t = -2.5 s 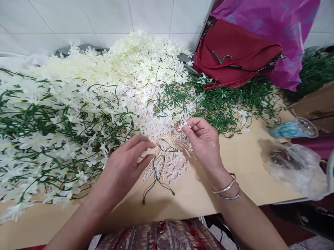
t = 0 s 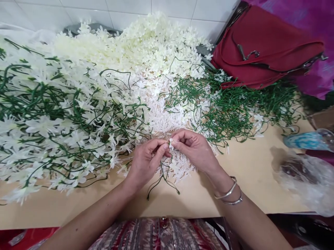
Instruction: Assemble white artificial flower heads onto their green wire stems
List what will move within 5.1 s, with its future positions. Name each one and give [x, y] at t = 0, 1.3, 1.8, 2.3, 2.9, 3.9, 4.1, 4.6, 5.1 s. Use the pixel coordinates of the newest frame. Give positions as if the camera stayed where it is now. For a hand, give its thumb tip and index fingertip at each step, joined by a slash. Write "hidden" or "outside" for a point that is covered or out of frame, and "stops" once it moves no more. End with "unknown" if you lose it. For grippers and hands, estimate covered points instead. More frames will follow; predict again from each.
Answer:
green wire stem with white flowers: [166, 154] [179, 153] [179, 149] [178, 142] [183, 151] [180, 152] [176, 136] hidden hidden
left hand: [167, 144]/[170, 149] [153, 147]/[154, 137] [176, 148]/[178, 146] [172, 138]/[173, 132] [172, 145]/[177, 144] [169, 146]/[178, 151] [165, 138]/[174, 136] [177, 130]/[180, 129] [177, 126]/[178, 125]
right hand: [170, 142]/[173, 144] [194, 173]/[183, 168] [191, 147]/[189, 151] [198, 137]/[197, 138] [195, 127]/[194, 130] [186, 121]/[183, 123] [191, 122]/[189, 125] [184, 132]/[184, 133] [185, 130]/[187, 131]

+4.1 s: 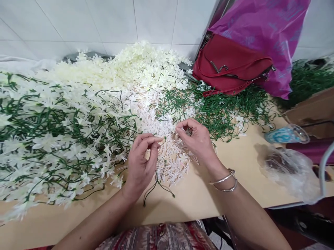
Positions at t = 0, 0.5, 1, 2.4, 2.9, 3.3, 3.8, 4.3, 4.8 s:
white artificial flower head: hidden [167, 135] [166, 132] [184, 131] [176, 143] [173, 142] [171, 142] stops
green wire stem with white flowers: [162, 141] hidden hidden [174, 146] [173, 149] [170, 148] [169, 145] stops
left hand: [155, 144]/[162, 142] [165, 136]/[167, 135] [163, 133]/[164, 132] [170, 141]/[170, 139] [172, 142]/[171, 143] [170, 141]/[168, 144] stops
right hand: [178, 128]/[177, 131] [171, 137]/[171, 138] [170, 135]/[172, 136] [181, 131]/[181, 132] [176, 140]/[177, 144] [172, 140]/[173, 143] [169, 139]/[170, 144] stops

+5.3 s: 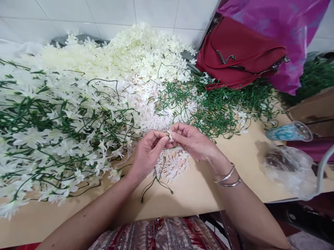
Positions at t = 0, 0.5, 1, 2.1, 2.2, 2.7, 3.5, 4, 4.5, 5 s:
white artificial flower head: hidden hidden hidden [173, 126] [172, 127] [173, 126] [185, 120] [186, 121] [185, 122] [181, 123]
green wire stem with white flowers: [168, 143] [174, 164] [164, 161] [164, 161] [164, 161] [164, 161] [164, 161] [164, 161] [169, 161] [159, 141]
left hand: [170, 136]/[169, 138] [176, 156]/[179, 159] [173, 138]/[178, 136] [174, 123]/[171, 127] [175, 124]/[172, 127] [174, 125]/[172, 125] [177, 135]/[178, 133] [162, 158]/[165, 156] [170, 153]/[170, 155] [163, 124]/[154, 124]
right hand: [171, 132]/[172, 133] [177, 135]/[177, 135] [185, 125]/[187, 128] [174, 128]/[174, 127] [174, 129]/[175, 128] [173, 127]/[172, 117] [186, 117]/[191, 120] [186, 118]/[192, 121] [184, 119]/[189, 121] [179, 124]/[182, 123]

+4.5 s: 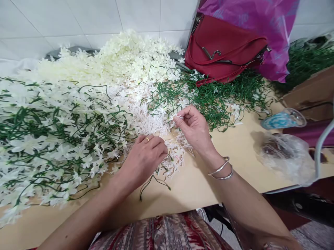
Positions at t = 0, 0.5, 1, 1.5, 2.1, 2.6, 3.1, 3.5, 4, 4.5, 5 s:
white artificial flower head: [175, 119] [170, 121] [161, 129] [162, 129] [164, 125] [166, 124] [164, 127] [161, 133] stops
green wire stem with white flowers: [163, 158] [149, 139] [152, 135] [152, 133] [151, 131] [154, 133] [153, 134] stops
left hand: [164, 150]/[164, 153] [150, 122]/[143, 124] [160, 127]/[154, 129] [159, 128]/[157, 129] [155, 125]/[153, 130] [159, 127]/[154, 139] [159, 128]/[158, 136] [161, 134]/[158, 137] stops
right hand: [173, 116]/[179, 118] [167, 122]/[171, 121] [160, 129]/[163, 128] [163, 127]/[163, 128] [164, 125]/[165, 125] [166, 124]/[167, 124] [162, 127]/[164, 127] [159, 133]/[164, 133] [155, 133]/[161, 134] [158, 131]/[162, 131] [158, 135]/[162, 134]

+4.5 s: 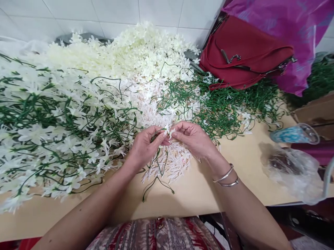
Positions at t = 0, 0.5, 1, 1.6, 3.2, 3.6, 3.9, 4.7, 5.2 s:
green wire stem with white flowers: [161, 135] [162, 136] [89, 68] hidden hidden hidden hidden hidden hidden
left hand: [169, 133]/[166, 137] [168, 136]/[167, 138] [119, 100]/[89, 63] [153, 145]/[164, 138] unknown
right hand: [170, 133]/[173, 133] [168, 137]/[172, 136] [179, 127]/[177, 123] [173, 135]/[174, 135] [184, 125]/[184, 129] [183, 125]/[182, 128] [182, 125]/[182, 126] [185, 122]/[185, 121] [183, 124]/[187, 123]

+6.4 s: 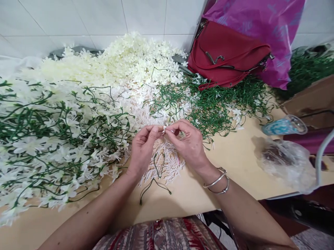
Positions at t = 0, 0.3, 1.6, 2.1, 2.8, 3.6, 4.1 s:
white artificial flower head: [164, 130] [163, 132] [167, 129] [174, 125] [173, 125] [161, 143] [164, 152]
green wire stem: [159, 164] [159, 164] [159, 164] [162, 160] [160, 155] [157, 152] [157, 150]
left hand: [162, 129]/[162, 128] [164, 132]/[163, 130] [161, 131]/[158, 124] [165, 161]/[162, 160] [156, 148]/[157, 149] [157, 146]/[159, 138] [152, 141]/[157, 131]
right hand: [168, 130]/[167, 135] [164, 132]/[165, 136] [167, 129]/[169, 130] [174, 124]/[176, 126] [173, 124]/[176, 126] [160, 143]/[164, 143] [161, 153]/[166, 153]

